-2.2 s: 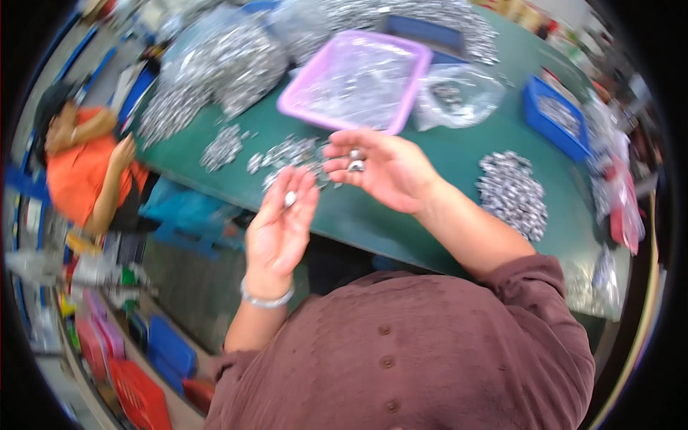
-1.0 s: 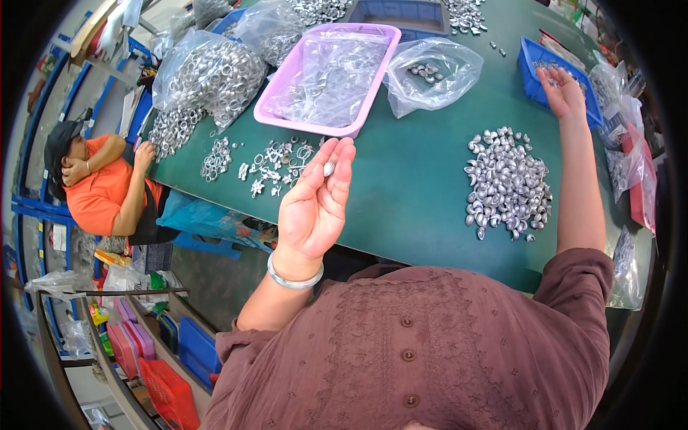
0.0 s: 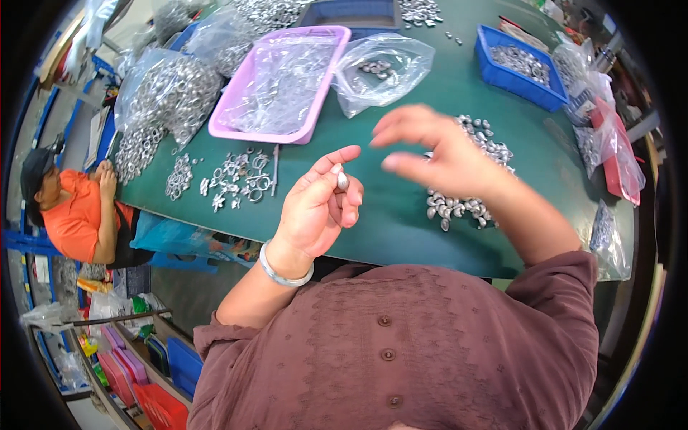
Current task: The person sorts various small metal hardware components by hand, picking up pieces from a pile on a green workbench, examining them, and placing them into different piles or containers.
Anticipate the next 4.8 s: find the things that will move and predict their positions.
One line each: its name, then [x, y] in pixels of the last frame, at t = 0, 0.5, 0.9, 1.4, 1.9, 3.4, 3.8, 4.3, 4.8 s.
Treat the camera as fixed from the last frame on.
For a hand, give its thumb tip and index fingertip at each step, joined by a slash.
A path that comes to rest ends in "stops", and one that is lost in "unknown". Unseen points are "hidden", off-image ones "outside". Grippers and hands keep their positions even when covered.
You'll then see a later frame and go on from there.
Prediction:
silver teardrop metal piece: [343, 181] [372, 186] [379, 184] [382, 183] hidden hidden hidden hidden hidden
silver teardrop metal piece: hidden hidden hidden hidden hidden [449, 181] [451, 178] [448, 172] [423, 160]
left hand: [337, 167]/[355, 152] [369, 161]/[393, 163] [378, 155]/[400, 161] [385, 151]/[403, 158] [388, 164]/[396, 166] [441, 186]/[442, 176] [441, 174]/[443, 179] [440, 167]/[448, 163] [418, 158]/[429, 156]
right hand: [395, 157]/[387, 136] [386, 189]/[382, 189] [392, 190]/[388, 189] [396, 189]/[390, 187] [501, 62]/[498, 64] [456, 190]/[459, 179] [463, 180]/[454, 177] [465, 177]/[455, 176] [476, 172]/[467, 163]

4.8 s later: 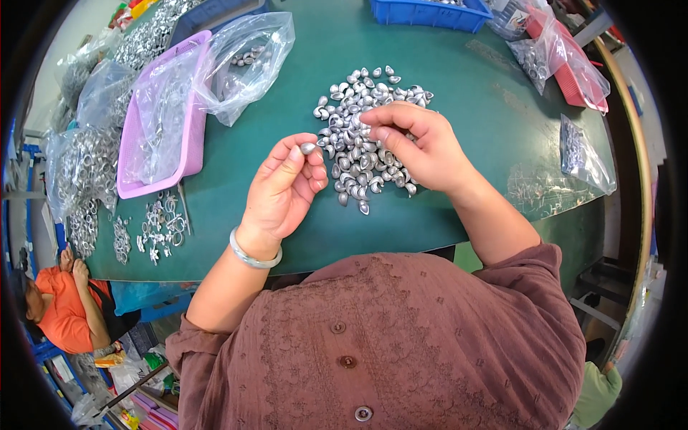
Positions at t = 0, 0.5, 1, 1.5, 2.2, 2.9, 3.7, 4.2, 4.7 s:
silver teardrop metal piece: hidden hidden [351, 172] [350, 166] [343, 163] [316, 160] [318, 193] [310, 185] [317, 194]
silver teardrop metal piece: hidden hidden hidden hidden hidden hidden [349, 160] [344, 173] [335, 172]
left hand: [299, 149]/[314, 140] [307, 161]/[322, 163] [342, 170]/[351, 184] [339, 164]/[355, 180] [331, 153]/[338, 167] [307, 154]/[314, 166] [317, 168]/[332, 166] [349, 181]/[342, 169] [324, 160]/[333, 177]
right hand: [380, 136]/[365, 129] [377, 161]/[366, 150] [359, 178]/[351, 167] [358, 165]/[344, 159] [354, 173]/[345, 151] [366, 149]/[358, 142] [359, 164]/[355, 157] [358, 176]/[357, 171] [354, 176]/[351, 170]

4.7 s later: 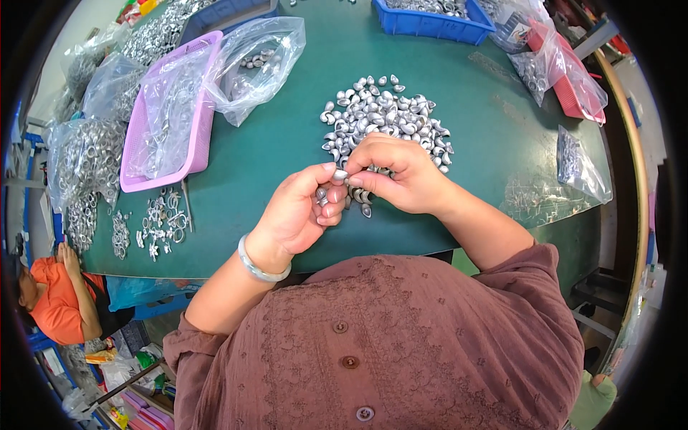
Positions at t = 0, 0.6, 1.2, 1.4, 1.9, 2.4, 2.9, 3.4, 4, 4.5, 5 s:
silver teardrop metal piece: [321, 196] [315, 190] [306, 195] [311, 194] hidden hidden hidden hidden hidden hidden hidden
silver teardrop metal piece: [340, 174] [323, 170] [310, 181] [312, 182] hidden hidden hidden hidden hidden hidden hidden
silver teardrop metal piece: hidden hidden hidden [356, 159] [349, 166] [348, 168] [347, 172] [345, 170] [334, 166] [339, 172] [333, 173]
left hand: [329, 163]/[338, 179] [314, 163]/[323, 174] [300, 178]/[316, 178] [301, 171]/[318, 165] [337, 165]/[354, 181] [338, 168]/[346, 172] [341, 176]/[344, 169] [330, 163]/[344, 165] [322, 162]/[342, 165] [330, 161]/[341, 175] [322, 161]/[332, 172]
right hand: [358, 179]/[356, 173] [370, 151]/[368, 146] [368, 167]/[364, 163] [366, 157]/[363, 154] [359, 160]/[358, 162] [360, 172]/[358, 165] [359, 176]/[353, 165] [358, 174]/[351, 165] [359, 172]/[351, 156] [353, 177]/[354, 170] [362, 165]/[358, 159]

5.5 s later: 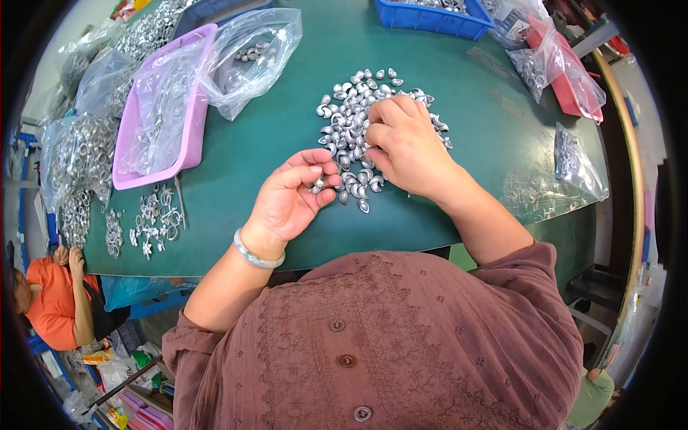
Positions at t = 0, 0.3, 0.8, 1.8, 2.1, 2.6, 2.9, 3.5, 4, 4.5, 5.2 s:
left hand: [314, 168]/[323, 157] [316, 172]/[322, 155] [321, 160]/[329, 155] [316, 149]/[326, 168] [316, 148]/[325, 169] [314, 148]/[324, 172] [317, 135]/[321, 161] [323, 132]/[325, 156] stops
right hand: [374, 149]/[374, 142] [369, 149]/[369, 142] [348, 152]/[344, 149] [345, 167]/[337, 164] [343, 163]/[334, 160] [345, 157]/[333, 152] [343, 157]/[333, 147] [344, 155]/[337, 144] [347, 154]/[341, 144] [348, 153]/[344, 141] [348, 148]/[343, 139]

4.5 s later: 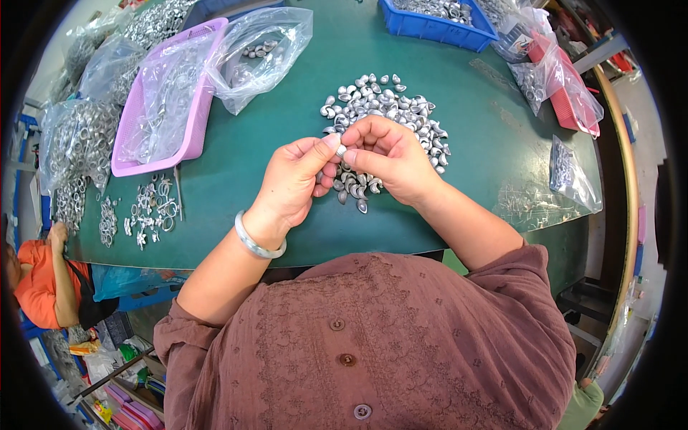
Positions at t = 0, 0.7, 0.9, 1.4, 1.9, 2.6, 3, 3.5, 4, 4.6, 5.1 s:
left hand: [333, 134]/[332, 157] [331, 131]/[331, 154] [331, 129]/[334, 154] [328, 129]/[333, 152] [330, 130]/[334, 153] [328, 132]/[338, 151] [312, 142]/[338, 138] [323, 177]/[324, 132] [326, 186]/[329, 139] [328, 189]/[324, 134] [327, 183]/[326, 139]
right hand: [351, 153]/[347, 141] [351, 147]/[346, 139] [351, 151]/[346, 138] [349, 155]/[344, 141] [348, 154]/[344, 143] [350, 152]/[347, 141] [406, 9]/[403, 5] [378, 69]/[372, 58] [344, 186]/[333, 173] stops

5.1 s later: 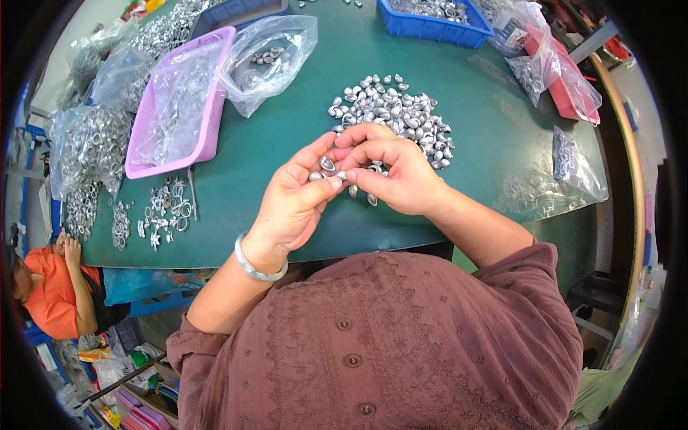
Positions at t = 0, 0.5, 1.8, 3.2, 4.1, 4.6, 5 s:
handful of silver teardrop metal pieces: [267, 56] [267, 56] [279, 58] hidden [258, 61] [263, 80] [301, 153]
left hand: [337, 176]/[335, 136] [292, 132]/[304, 127] [291, 67]/[278, 41] [282, 56]/[277, 50] [260, 45]/[259, 49] [253, 62]/[261, 65] [289, 124]/[300, 129]
right hand: [354, 177]/[346, 171] [365, 155]/[361, 152] [375, 147]/[371, 141] [372, 148]/[372, 144] [372, 141]/[369, 138] [369, 137]/[365, 130] [320, 165]/[332, 163]

